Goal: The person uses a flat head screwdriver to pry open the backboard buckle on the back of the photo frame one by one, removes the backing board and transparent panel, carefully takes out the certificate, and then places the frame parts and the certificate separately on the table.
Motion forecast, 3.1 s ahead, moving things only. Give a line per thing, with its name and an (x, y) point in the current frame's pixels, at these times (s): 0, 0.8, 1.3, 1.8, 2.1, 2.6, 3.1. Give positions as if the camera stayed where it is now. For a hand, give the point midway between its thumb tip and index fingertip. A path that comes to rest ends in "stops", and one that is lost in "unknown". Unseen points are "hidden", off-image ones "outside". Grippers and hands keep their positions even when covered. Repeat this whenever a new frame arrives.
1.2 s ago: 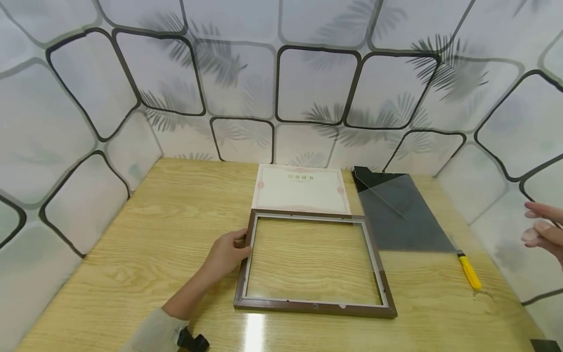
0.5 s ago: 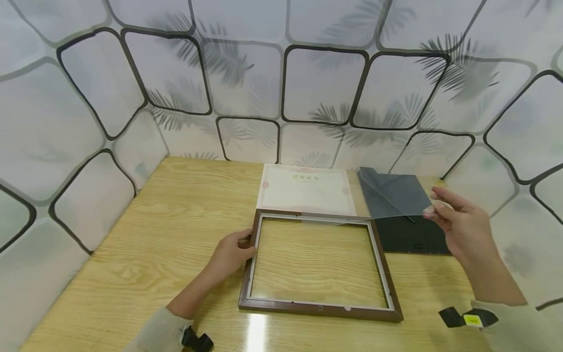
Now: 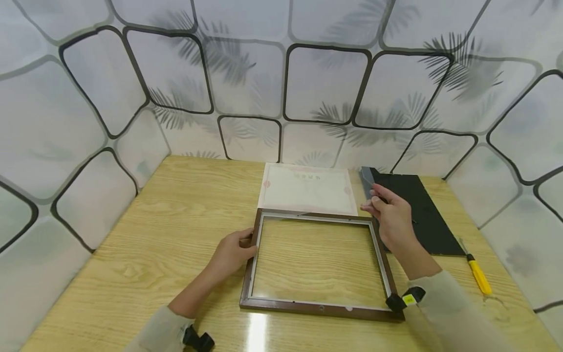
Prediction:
transparent panel: (310, 180) (255, 181) (227, 183) (210, 183) (201, 182) stops
right hand: (372, 189) (312, 190) (285, 196) (258, 193) (245, 191) (239, 189) (244, 191)

